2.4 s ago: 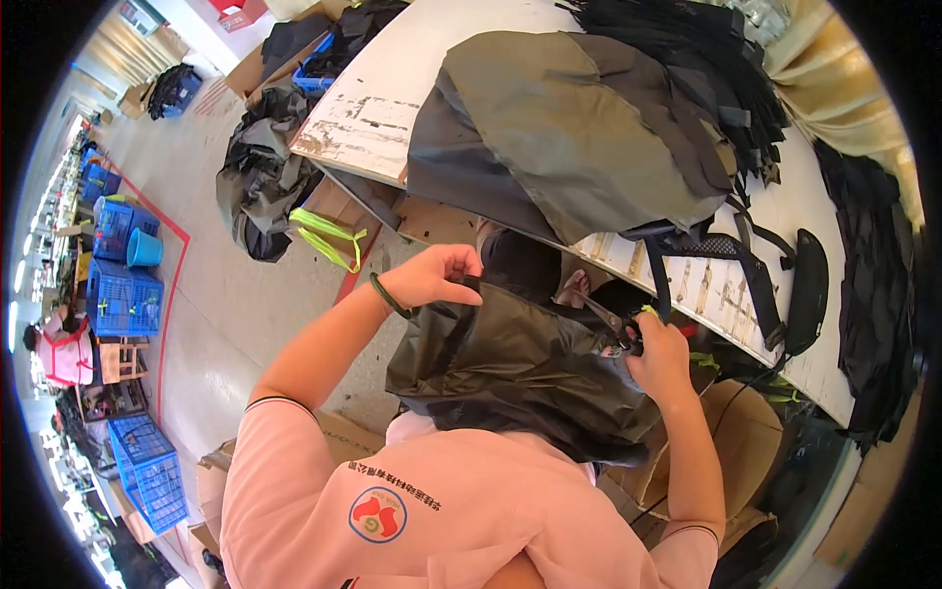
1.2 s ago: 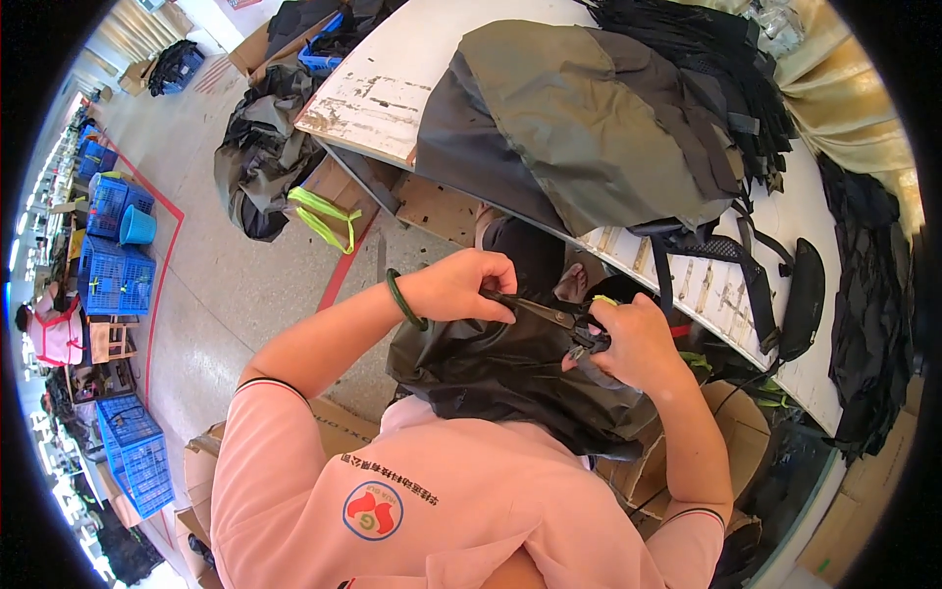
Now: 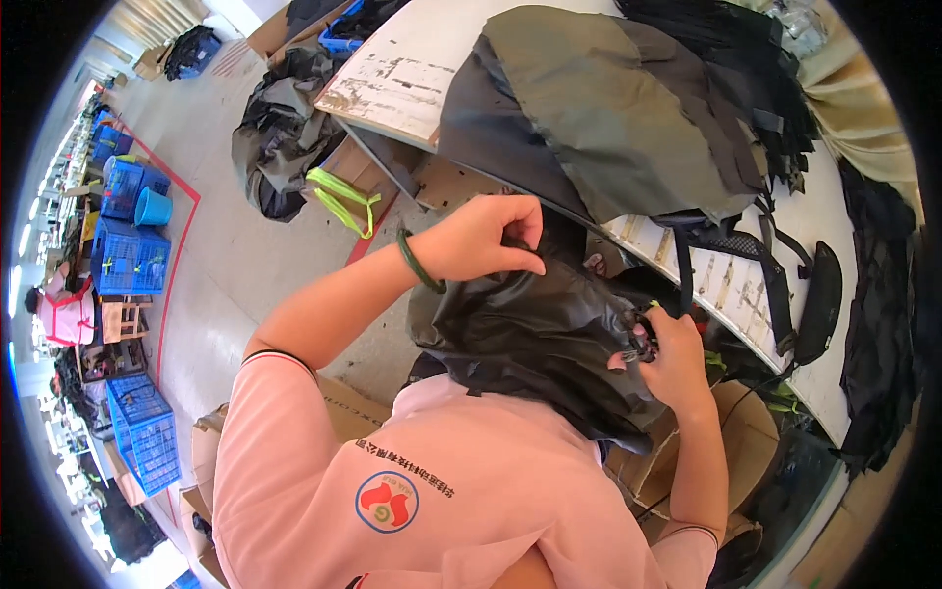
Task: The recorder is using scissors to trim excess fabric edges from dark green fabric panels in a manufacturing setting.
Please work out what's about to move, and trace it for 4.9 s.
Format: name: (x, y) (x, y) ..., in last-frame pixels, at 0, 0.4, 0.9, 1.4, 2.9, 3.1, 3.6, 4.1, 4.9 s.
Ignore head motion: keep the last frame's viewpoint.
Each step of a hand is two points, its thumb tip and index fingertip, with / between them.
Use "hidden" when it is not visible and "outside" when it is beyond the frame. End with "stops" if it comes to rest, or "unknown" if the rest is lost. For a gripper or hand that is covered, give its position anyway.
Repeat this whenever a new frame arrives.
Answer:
metal scissors with dark handles: (639, 333) (602, 309) (598, 312) (640, 419) (621, 402) (661, 410) (668, 385) (567, 328) (591, 335)
olive and black fabric panel: (530, 336) (530, 343) (525, 346) (560, 321) (556, 317) (559, 319) (549, 325) (531, 331) (528, 332)
left hand: (538, 272)/(525, 244) (548, 299)/(556, 258) (547, 303)/(559, 263) (482, 313)/(485, 294) (412, 289)/(438, 278) (433, 298)/(455, 287) (462, 312)/(481, 299) (483, 323)/(504, 307) (485, 326)/(506, 315)
right hand: (623, 360)/(652, 332) (599, 353)/(640, 317) (605, 358)/(635, 328) (623, 429)/(637, 421) (624, 426)/(629, 398) (655, 422)/(661, 402) (662, 394)/(676, 379) (579, 364)/(606, 328) (603, 369)/(625, 338)

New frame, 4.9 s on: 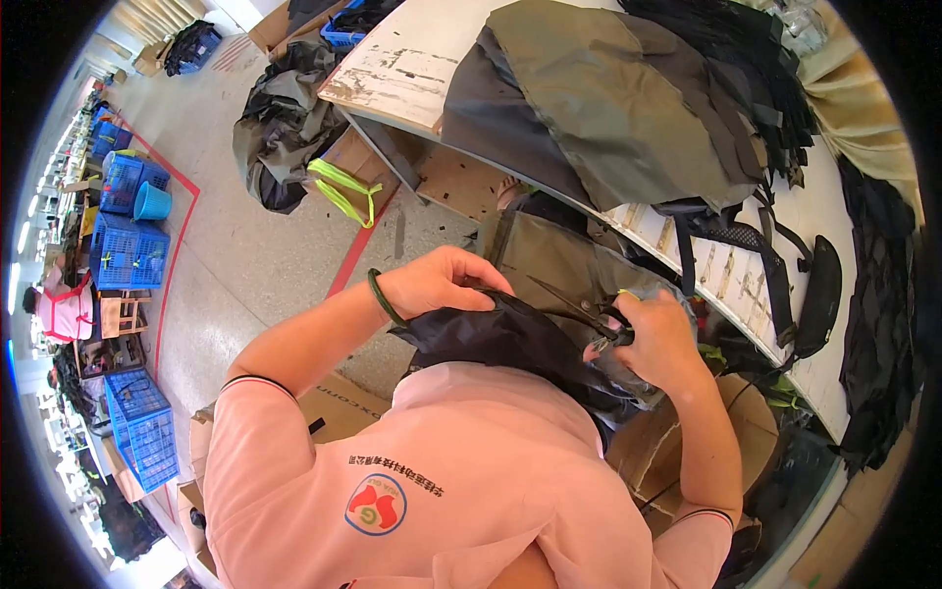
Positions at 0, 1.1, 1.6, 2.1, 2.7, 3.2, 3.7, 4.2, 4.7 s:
metal scissors with dark handles: (595, 321) (640, 392) (641, 393) (653, 395) (659, 400) (662, 404) (661, 409) (681, 397) (699, 339)
olive and black fabric panel: (533, 317) (562, 306) (561, 296) (553, 301) (556, 303) (558, 301) (557, 303) (560, 301) (281, 128)
left hand: (489, 311)/(510, 300) (495, 287)/(512, 263) (599, 380)/(604, 376) (606, 377)/(607, 380) (605, 380)/(605, 382) (607, 377)/(607, 380) (607, 380)/(607, 382) (573, 399)/(595, 371) (217, 57)/(237, 42)
right hand: (607, 356)/(628, 324) (623, 414)/(641, 386) (625, 407)/(637, 391) (668, 427)/(681, 401) (673, 433)/(688, 404) (675, 436)/(688, 414) (675, 437)/(684, 417) (674, 413)/(693, 400) (680, 362)/(709, 347)

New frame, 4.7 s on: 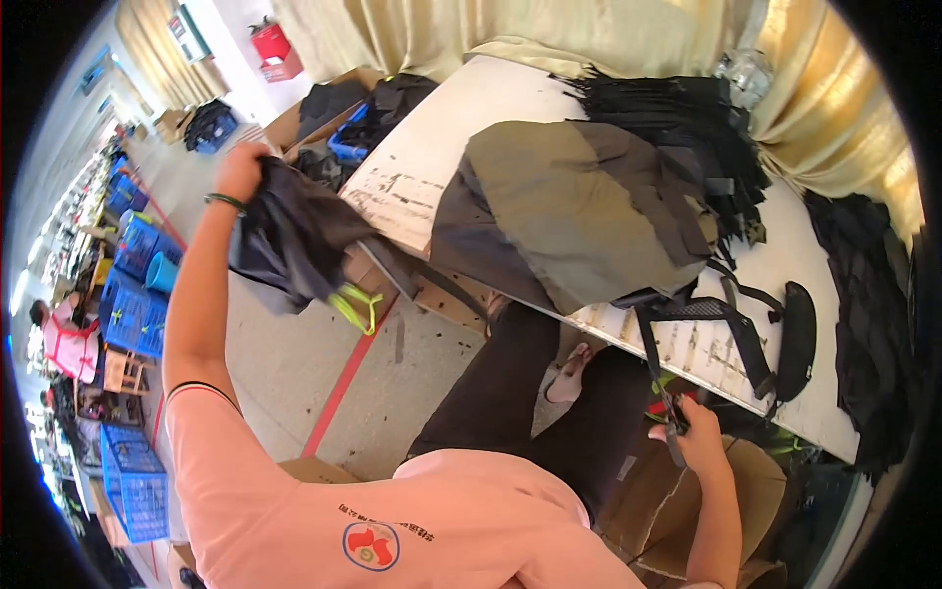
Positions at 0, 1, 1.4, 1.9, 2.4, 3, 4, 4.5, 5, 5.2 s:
metal scissors with dark handles: (670, 412) (693, 186) (618, 233) (790, 436) (758, 487) (662, 455) (625, 456) (678, 456) (668, 457) (668, 457)
olive and black fabric panel: (567, 209) (556, 184) (542, 215) (601, 345) (575, 416) (560, 424) (542, 427) stops
left hand: (251, 163)/(268, 152) (460, 81)/(457, 87) (478, 119)/(483, 124) (492, 301)/(488, 267) (459, 364)/(459, 356) (482, 426)/(489, 410) (484, 439)/(489, 431) (498, 387)/(501, 373) (506, 402)/(506, 392) (508, 398)/(512, 389)
right hand: (653, 435)/(681, 418) (686, 213)/(702, 201) (615, 245)/(628, 232) (760, 439)/(777, 427) (738, 501)/(748, 496) (651, 464)/(663, 449) (615, 467)/(628, 451) (655, 469)/(670, 456) stops

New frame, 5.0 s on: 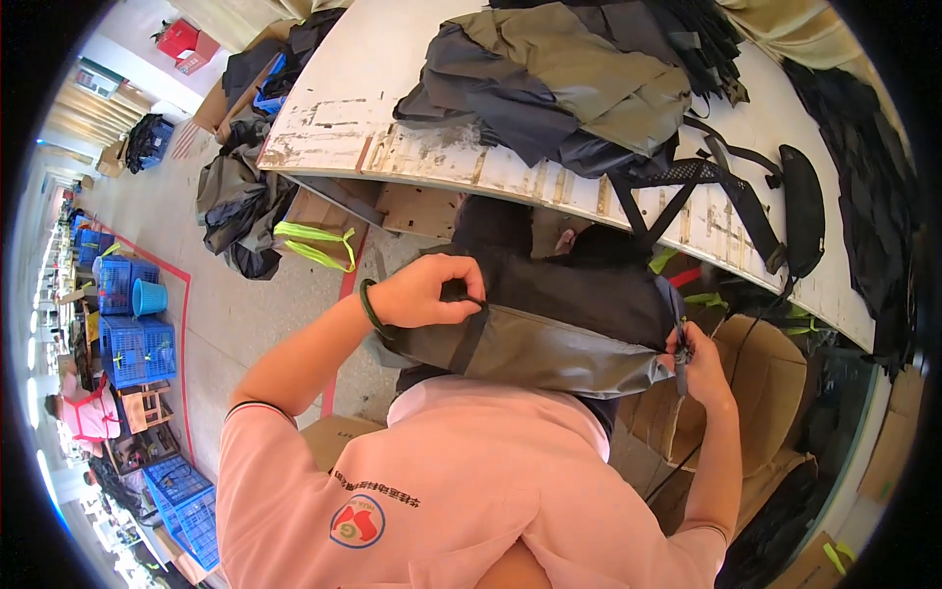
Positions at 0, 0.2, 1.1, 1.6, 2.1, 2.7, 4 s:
metal scissors with dark handles: (680, 345) (680, 346) (667, 325) (703, 275) (601, 321) (685, 334) (638, 304)
olive and black fabric panel: (542, 324) (537, 327) (519, 305) (531, 265) (522, 265) (539, 269) (534, 276)
left hand: (476, 313)/(473, 301) (475, 308)/(478, 297) (435, 240)/(437, 231) (454, 200)/(457, 193) (438, 309)/(447, 292) (419, 274)/(426, 271) (567, 366)/(571, 362)
right hand: (661, 363)/(675, 344) (660, 359)/(674, 341) (656, 343)/(664, 321) (700, 297)/(703, 271) (615, 335)/(611, 314) (667, 340)/(677, 332) (625, 326)/(637, 316)

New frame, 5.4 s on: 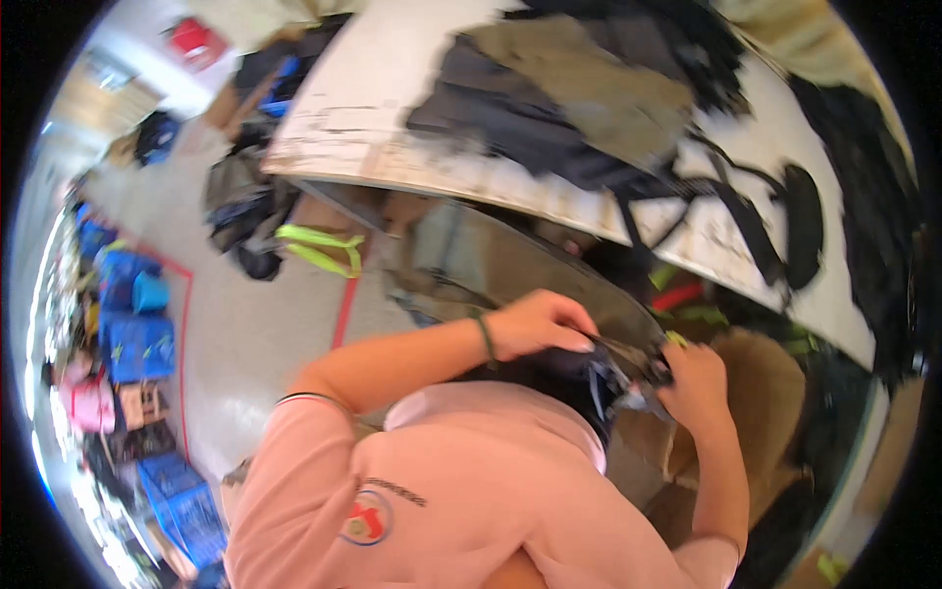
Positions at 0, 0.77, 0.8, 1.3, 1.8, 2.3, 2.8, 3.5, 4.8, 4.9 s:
metal scissors with dark handles: (645, 365) (639, 319) (638, 318) (613, 331) (602, 330) (685, 182) (690, 126) (635, 72) (709, 347) (677, 340)
olive and black fabric panel: (523, 292) (193, 184) (180, 163) (241, 197) stops
olive and black fabric panel: (559, 97) (559, 97) (559, 97) (559, 97) (559, 97) (559, 97) (562, 95) outside (537, 329) (541, 330)
left hand: (587, 348)/(592, 340) (141, 108)/(140, 107) (123, 94)/(122, 94) (242, 132)/(242, 133) (244, 140)/(242, 142) (421, 73)/(425, 52) (468, 37)/(462, 39) unknown
right hand: (661, 385)/(671, 366) (622, 350)/(649, 323) (618, 350)/(644, 322) (598, 361)/(625, 335) (598, 358)/(614, 335) (659, 200)/(685, 192) (666, 150)/(689, 147) (579, 69)/(566, 78) (689, 369)/(695, 355) (654, 355)/(667, 339)

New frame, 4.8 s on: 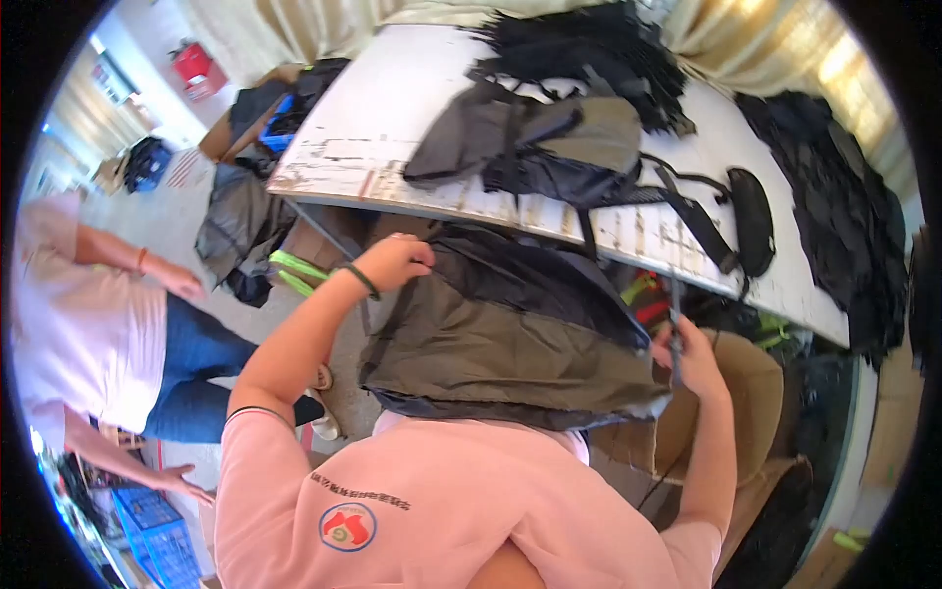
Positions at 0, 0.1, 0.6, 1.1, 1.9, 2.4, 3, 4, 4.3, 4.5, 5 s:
metal scissors with dark handles: (676, 330) (644, 326) (592, 315) (629, 311) (502, 299) (509, 305) (591, 331) (581, 330) (485, 306) (470, 303) (468, 307)
olive and black fabric panel: (515, 331) (519, 333) (503, 336) (502, 340) (480, 348) (477, 347) (460, 312) (462, 326) (449, 333) stops
left hand: (427, 273)/(428, 265) (420, 282)/(423, 269) (408, 290)/(410, 274) (427, 306)/(423, 293) (446, 312)/(451, 300) (443, 314)/(449, 300) (417, 244)/(418, 233) (382, 327)/(392, 318) (393, 325)/(404, 315) (397, 326)/(408, 316) (403, 331)/(414, 320)
right hand: (660, 353)/(663, 339) (624, 342)/(635, 327) (592, 336)/(598, 316) (620, 330)/(632, 309) (514, 337)/(526, 293) (524, 332)/(536, 300) (580, 368)/(593, 341) (585, 344)/(587, 320) (512, 324)/(510, 285) (505, 319)/(498, 283) (511, 322)/(498, 292)

